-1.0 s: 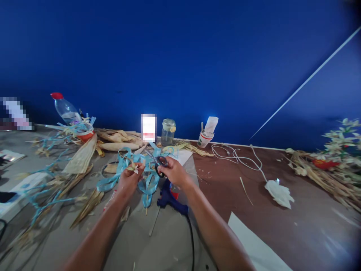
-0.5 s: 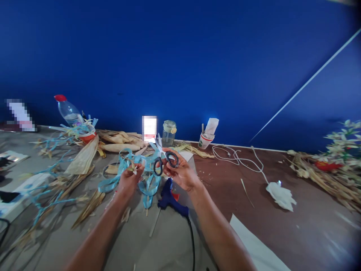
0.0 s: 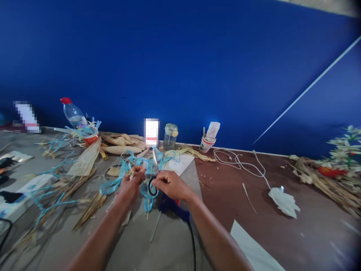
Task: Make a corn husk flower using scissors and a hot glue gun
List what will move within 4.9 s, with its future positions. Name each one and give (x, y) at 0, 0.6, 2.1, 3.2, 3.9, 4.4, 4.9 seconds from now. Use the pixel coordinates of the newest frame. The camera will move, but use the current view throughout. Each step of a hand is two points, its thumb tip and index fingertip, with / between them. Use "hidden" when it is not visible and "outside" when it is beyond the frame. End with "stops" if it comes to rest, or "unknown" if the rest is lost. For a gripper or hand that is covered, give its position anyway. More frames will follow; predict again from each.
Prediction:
black-handled scissors: (156, 174) (147, 187) (142, 186) (165, 163) (164, 172) (164, 179) (164, 181)
small corn husk flower: (133, 173) (136, 171) (134, 167) (141, 175) (134, 172) stops
left hand: (146, 168)/(143, 171) (143, 167)/(138, 173) (138, 165)/(135, 171) (157, 174)/(153, 175) (146, 167)/(143, 173) unknown
right hand: (152, 181)/(160, 189) (145, 198)/(149, 202) (144, 199)/(137, 184) (157, 170)/(162, 161) (162, 181)/(160, 173) (163, 188)/(159, 182) (163, 190)/(160, 186)

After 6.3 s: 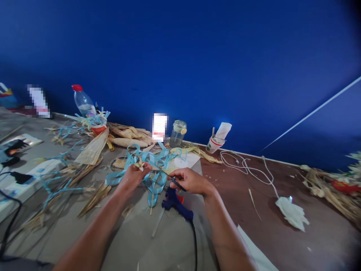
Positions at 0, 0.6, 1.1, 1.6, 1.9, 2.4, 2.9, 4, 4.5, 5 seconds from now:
black-handled scissors: (170, 177) (171, 160) (173, 162) (173, 163) (156, 174) (153, 176) stops
small corn husk flower: (140, 165) (144, 166) (150, 172) (146, 169) (137, 165) stops
left hand: (153, 166)/(149, 171) (157, 165)/(153, 170) (162, 174)/(161, 176) (160, 169)/(156, 174) (152, 163)/(148, 167) stops
right hand: (169, 185)/(166, 181) (161, 168)/(167, 157) (168, 166)/(169, 157) (166, 167)/(168, 158) (153, 181)/(153, 170) (151, 182)/(149, 172) (151, 182)/(148, 173) (149, 183)/(146, 175) (146, 183)/(145, 176) (146, 181)/(145, 175)

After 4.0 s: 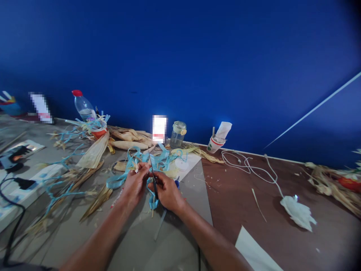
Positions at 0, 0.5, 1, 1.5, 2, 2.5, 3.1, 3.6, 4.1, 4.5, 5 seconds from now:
black-handled scissors: (154, 179) (154, 179) (154, 179) (154, 179) (154, 179) (159, 175) (155, 178) (157, 178) (159, 176) (160, 176) (163, 177)
small corn husk flower: (137, 168) (137, 168) (137, 167) (137, 167) (137, 167) (138, 168) (145, 173) (150, 175) stops
left hand: (152, 166)/(148, 169) (153, 165)/(148, 169) (153, 166)/(148, 170) (152, 165)/(148, 170) (152, 165)/(148, 170) (152, 166)/(148, 169) (158, 169)/(155, 171) (160, 176)/(157, 176) (161, 173)/(158, 174) stops
right hand: (150, 185)/(147, 177) (146, 186)/(146, 178) (147, 183)/(145, 178) (146, 184)/(144, 180) (146, 184)/(144, 178) (153, 177)/(154, 172) (155, 187)/(156, 181) (159, 183)/(158, 183) (158, 181)/(157, 178) (159, 177)/(156, 175) (164, 172)/(160, 170)

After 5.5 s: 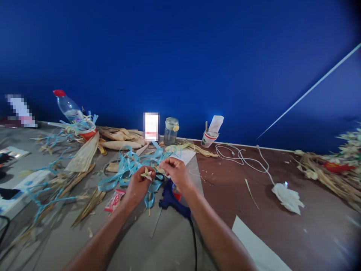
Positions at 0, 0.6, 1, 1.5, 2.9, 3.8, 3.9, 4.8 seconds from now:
small corn husk flower: (147, 173) (154, 171) (156, 173) (150, 170) stops
left hand: (157, 173)/(154, 175) (160, 178)/(160, 174) (155, 174)/(158, 178) (152, 173)/(151, 171) (152, 172)/(151, 172) (152, 171)/(152, 169) stops
right hand: (159, 165)/(160, 169) (156, 166)/(156, 173) (161, 169)/(161, 177) (164, 161)/(162, 165) (155, 166)/(152, 174) (157, 165)/(157, 176) (157, 165)/(157, 174) (156, 168)/(159, 174)

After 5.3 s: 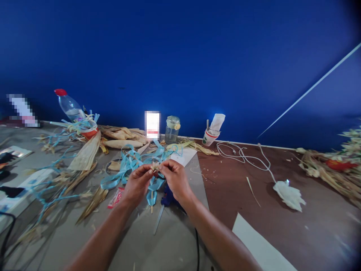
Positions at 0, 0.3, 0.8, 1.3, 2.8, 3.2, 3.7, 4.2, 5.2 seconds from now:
small corn husk flower: (156, 168) (154, 167) (157, 168) (156, 169) (154, 170) (150, 164) (147, 162) stops
blue hot glue gun: (169, 197) (169, 197) (169, 197) (169, 197) (169, 197) (169, 197) (171, 200) (189, 194) (165, 187)
left hand: (155, 170)/(155, 169) (154, 171)/(152, 168) (156, 171)/(155, 167) (156, 175)/(157, 171) (154, 174)/(152, 171) (150, 169)/(147, 168) (148, 168)/(145, 168) (146, 167)/(143, 167) (149, 166)/(146, 166)
right hand: (160, 166)/(159, 171) (161, 166)/(161, 170) (161, 167)/(160, 171) (161, 168)/(160, 171) (157, 167)/(160, 170) (166, 181)/(168, 179) (175, 205)/(176, 193) (187, 194)/(181, 185) (159, 197)/(163, 194)

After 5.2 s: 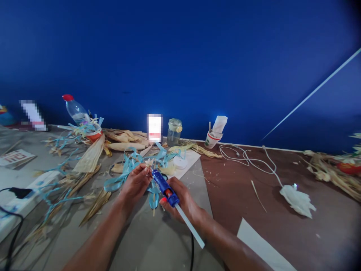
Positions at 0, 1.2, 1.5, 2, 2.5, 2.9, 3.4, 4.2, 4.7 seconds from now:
blue hot glue gun: (166, 190) (166, 189) (166, 188) (166, 189) (167, 187) (166, 189) (167, 187) (168, 191) (171, 200)
right hand: (161, 199)/(165, 196) (161, 197)/(167, 196) (162, 196)/(167, 196) (161, 197)/(167, 197) (163, 195)/(168, 196) (162, 197)/(167, 197) (163, 195)/(168, 196) (166, 199)/(170, 197) (173, 212)/(177, 201)

